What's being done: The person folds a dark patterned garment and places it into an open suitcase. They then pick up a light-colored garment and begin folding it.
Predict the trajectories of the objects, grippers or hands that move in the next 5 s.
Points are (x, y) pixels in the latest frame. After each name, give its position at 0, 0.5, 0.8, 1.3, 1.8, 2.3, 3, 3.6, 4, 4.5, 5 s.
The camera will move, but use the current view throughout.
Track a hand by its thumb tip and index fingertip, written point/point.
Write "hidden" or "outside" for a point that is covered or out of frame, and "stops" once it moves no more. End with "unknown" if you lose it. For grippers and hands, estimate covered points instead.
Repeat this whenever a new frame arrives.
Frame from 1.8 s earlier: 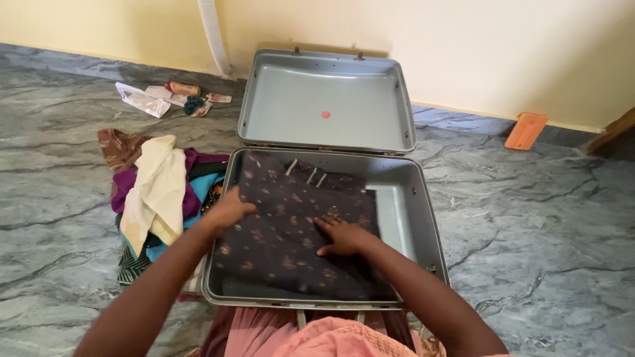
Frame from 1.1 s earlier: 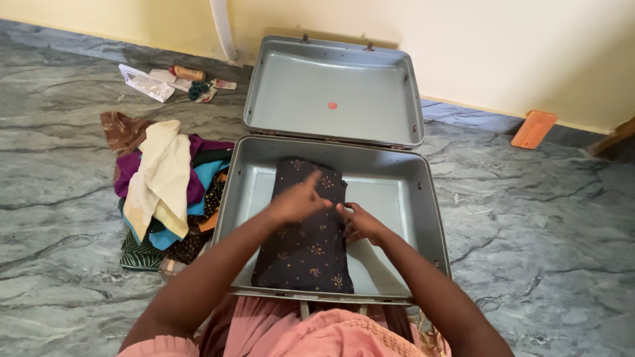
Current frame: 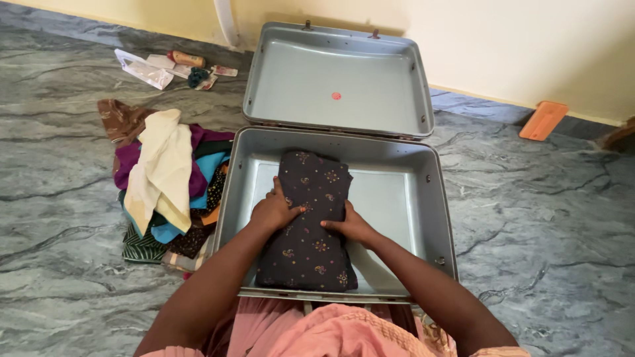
dark floral patterned garment: (310, 220) (355, 224) (384, 226) stops
left hand: (304, 212)/(271, 176) (329, 233)/(314, 195) (359, 257)/(361, 210) (366, 265)/(369, 221) (362, 262)/(369, 223) (373, 267)/(379, 235) (372, 278)/(391, 274) (375, 265)/(381, 240) (372, 259)/(371, 220) stops
right hand: (323, 224)/(339, 199) (373, 220)/(381, 187) (394, 222)/(405, 193) (369, 207)/(387, 181) (370, 208)/(389, 184) (362, 211)/(375, 185) (363, 210)/(378, 182) (367, 201)/(390, 174) (367, 203)/(389, 178) (394, 275)/(388, 219) (358, 202)/(371, 168)

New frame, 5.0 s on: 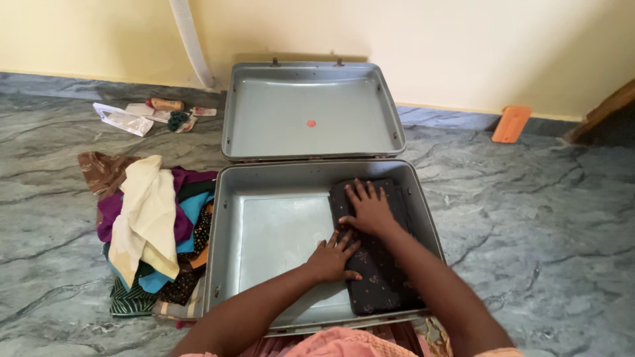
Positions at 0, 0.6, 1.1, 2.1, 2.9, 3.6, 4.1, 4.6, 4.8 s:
cream blouse with teal trim: (145, 216) (145, 216) (145, 216) (150, 228) (150, 226) (157, 188) (306, 233) (321, 231) (322, 233)
left hand: (360, 280)/(358, 242) (357, 278)/(349, 233) (340, 262)/(328, 223) (167, 232)/(162, 233) (155, 229)/(152, 230) (214, 147)/(215, 139) (324, 259)/(321, 246) (296, 247)/(284, 210) (286, 249)/(276, 213)
right hand: (345, 224)/(354, 189) (342, 209)/(362, 185) (340, 209)/(345, 192) (292, 278)/(286, 245) (292, 277)/(285, 243) (296, 274)/(290, 244) (349, 201)/(329, 205) (366, 187)/(345, 193) (390, 170)/(377, 171)

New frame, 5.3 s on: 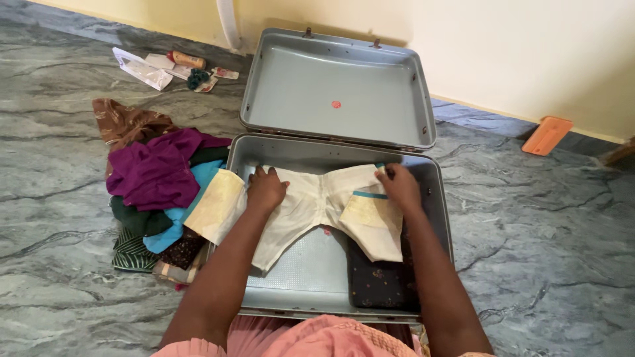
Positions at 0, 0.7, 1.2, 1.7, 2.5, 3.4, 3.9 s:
cream blouse with teal trim: (319, 206) (321, 184) (342, 155) (343, 179) (349, 161) (349, 191) (355, 198)
left hand: (288, 184)/(272, 170) (282, 153)/(273, 155) (277, 104)/(272, 102) (291, 176)/(303, 160) (269, 125)/(265, 110) (361, 194)/(360, 175) (319, 161)/(287, 115)
right hand: (378, 173)/(388, 169) (396, 156)/(396, 154) (458, 138)/(462, 138) (460, 144)/(464, 143) (474, 151)/(471, 154) (357, 177)/(363, 165) (394, 164)/(402, 153)

